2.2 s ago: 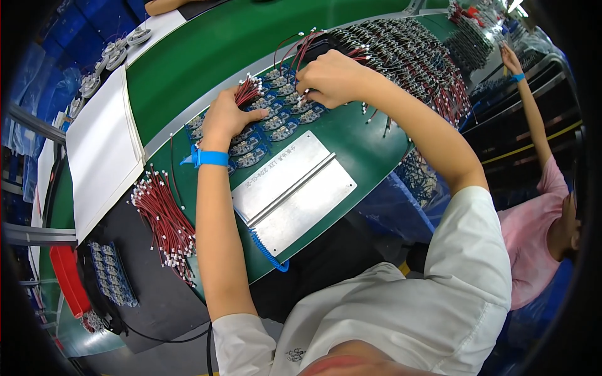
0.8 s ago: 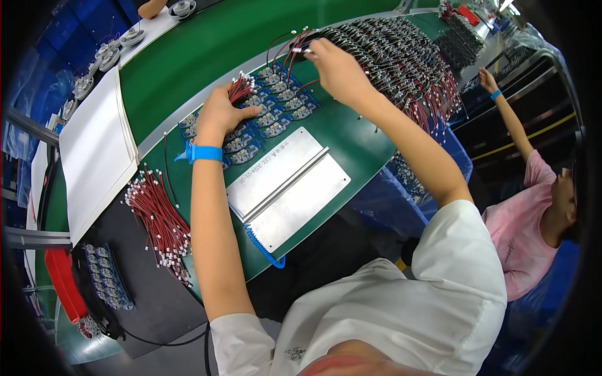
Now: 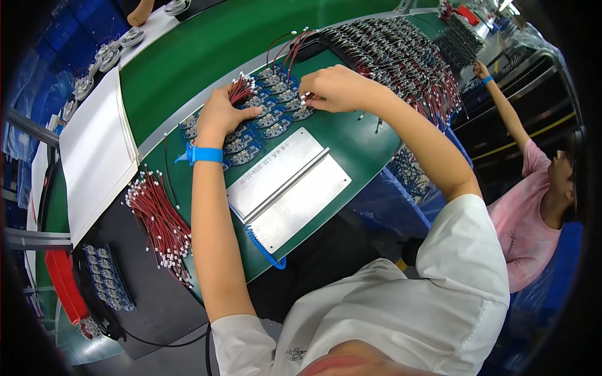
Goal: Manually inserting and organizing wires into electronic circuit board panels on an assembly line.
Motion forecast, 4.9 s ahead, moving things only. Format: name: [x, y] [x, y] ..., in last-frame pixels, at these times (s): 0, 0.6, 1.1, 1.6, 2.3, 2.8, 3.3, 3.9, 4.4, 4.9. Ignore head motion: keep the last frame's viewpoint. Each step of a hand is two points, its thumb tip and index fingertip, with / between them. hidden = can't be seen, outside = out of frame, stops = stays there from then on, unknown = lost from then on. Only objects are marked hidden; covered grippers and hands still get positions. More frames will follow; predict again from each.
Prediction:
large bundle of red and black wires with white connectors: [239, 91] [240, 91] [239, 91] [215, 93] [213, 92] [214, 93] [220, 91] stops
left hand: [259, 113]/[240, 92] [259, 113]/[241, 93] [258, 112]/[241, 93] [236, 110]/[214, 95] [236, 108]/[209, 96] [237, 108]/[210, 98] [249, 107]/[213, 96] stops
right hand: [312, 105]/[310, 99] [314, 104]/[302, 102] [310, 106]/[304, 101] [278, 71]/[271, 66] [251, 73]/[246, 72] [252, 77]/[245, 78] [243, 57]/[238, 51] [253, 81]/[253, 76] [258, 82]/[254, 80] [262, 89]/[257, 83]

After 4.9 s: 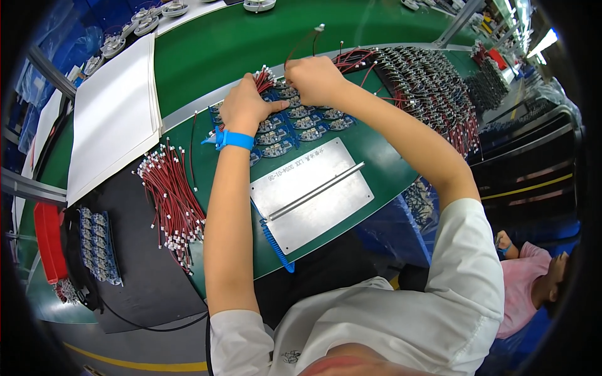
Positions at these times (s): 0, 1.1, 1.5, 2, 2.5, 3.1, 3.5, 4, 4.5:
right hand: [300, 90]/[297, 83] [298, 86]/[302, 73] [300, 90]/[299, 88] [304, 91]/[301, 90] [310, 93]/[303, 94] [301, 97]/[302, 94] [301, 94]/[298, 91] [311, 96]/[297, 88] [309, 102]/[309, 101]

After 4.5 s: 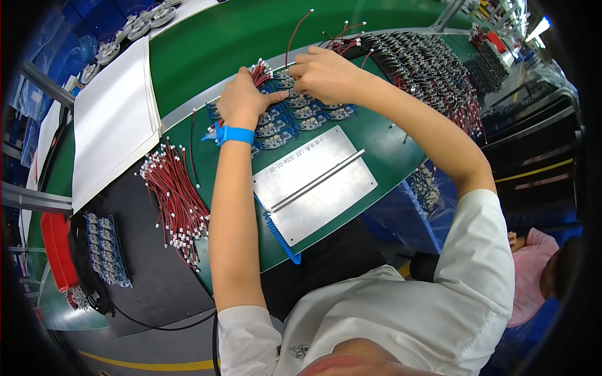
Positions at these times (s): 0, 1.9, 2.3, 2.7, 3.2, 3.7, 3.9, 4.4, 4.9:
large bundle of red and black wires with white connectors: [259, 75] [218, 55] [220, 54] [215, 59] [236, 60] [231, 60] [235, 62] [232, 72] [250, 75]
left hand: [287, 98]/[247, 81] [232, 20]/[237, 35] [218, 18]/[237, 24] [220, 24]/[236, 30] [240, 28]/[249, 34] [235, 22]/[239, 33] [237, 23]/[240, 33] [240, 49]/[243, 55] [270, 81]/[252, 79]
right hand: [307, 92]/[307, 91] [229, 7]/[224, 19] [340, 18]/[350, 21] [321, 40]/[331, 37] outside [243, 17]/[240, 19] [253, 4]/[248, 7] [311, 96]/[310, 91] [313, 102]/[312, 98]

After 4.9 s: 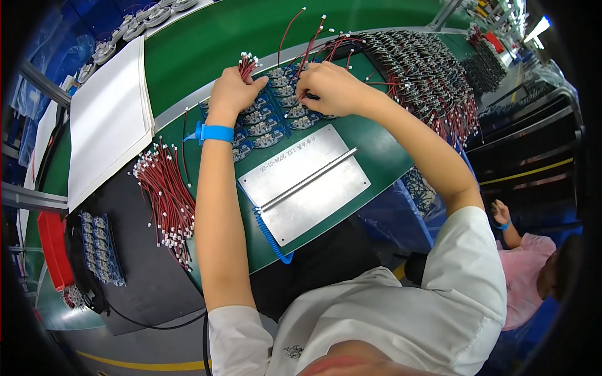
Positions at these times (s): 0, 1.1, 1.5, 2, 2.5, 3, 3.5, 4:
large bundle of red and black wires with white connectors: [245, 73] [253, 76] [253, 75] [254, 75] [254, 74] [256, 73] [217, 86] [216, 77]
left hand: [264, 80]/[247, 78] [282, 97]/[247, 79] unknown
right hand: [307, 100]/[306, 96] [313, 108]/[302, 101] [311, 108]/[304, 95] [327, 106]/[330, 100] [318, 112]/[321, 108] [319, 115]/[318, 113] [322, 112]/[322, 112] [243, 58]/[248, 58]

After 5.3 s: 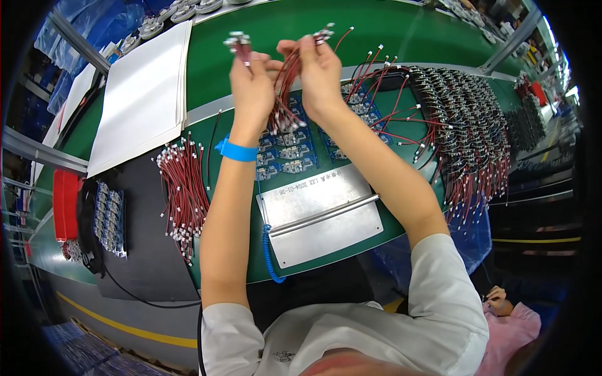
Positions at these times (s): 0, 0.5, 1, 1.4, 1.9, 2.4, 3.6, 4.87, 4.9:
large bundle of red and black wires with white connectors: [252, 75] [221, 81] [230, 77] [230, 78] [229, 80] [240, 82] [250, 86] stops
small bundle of red and black wires with white connectors: [294, 68] [286, 57] [298, 48] [297, 51] [299, 52] [292, 83] [284, 96] stops
left hand: [253, 51]/[263, 56] [235, 38]/[240, 56] [264, 54]/[266, 58] [261, 54]/[262, 60] [262, 60]/[265, 62] [264, 92]/[246, 94] [270, 111]/[247, 100] stops
right hand: [304, 37]/[291, 44] [272, 53]/[280, 62] [273, 57]/[275, 60] [272, 59]/[277, 63] [271, 60]/[274, 56] [295, 86]/[294, 79] [299, 91]/[285, 86] [295, 90]/[281, 86] [298, 94]/[286, 89]

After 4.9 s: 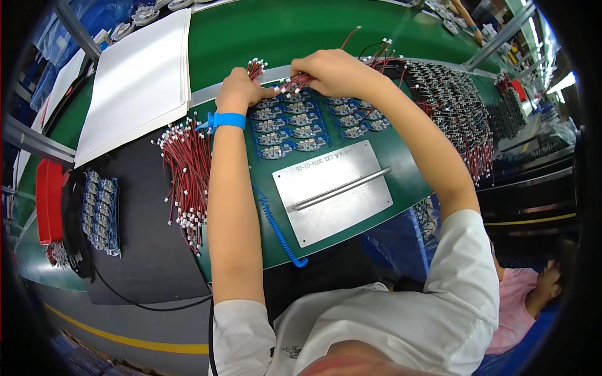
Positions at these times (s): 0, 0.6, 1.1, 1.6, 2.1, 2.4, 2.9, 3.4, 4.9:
small bundle of red and black wires with white connectors: [300, 80] [300, 82] [300, 83] [297, 89] [303, 91] [319, 71] [312, 92] [305, 89] [298, 95]
right hand: [309, 78]/[298, 73] [309, 89]/[303, 81] [306, 90]/[300, 83] [308, 88]/[298, 85] [313, 86]/[304, 83] [319, 71]/[309, 54] [319, 95]/[315, 90] [312, 95]/[307, 89] [311, 97]/[305, 92]

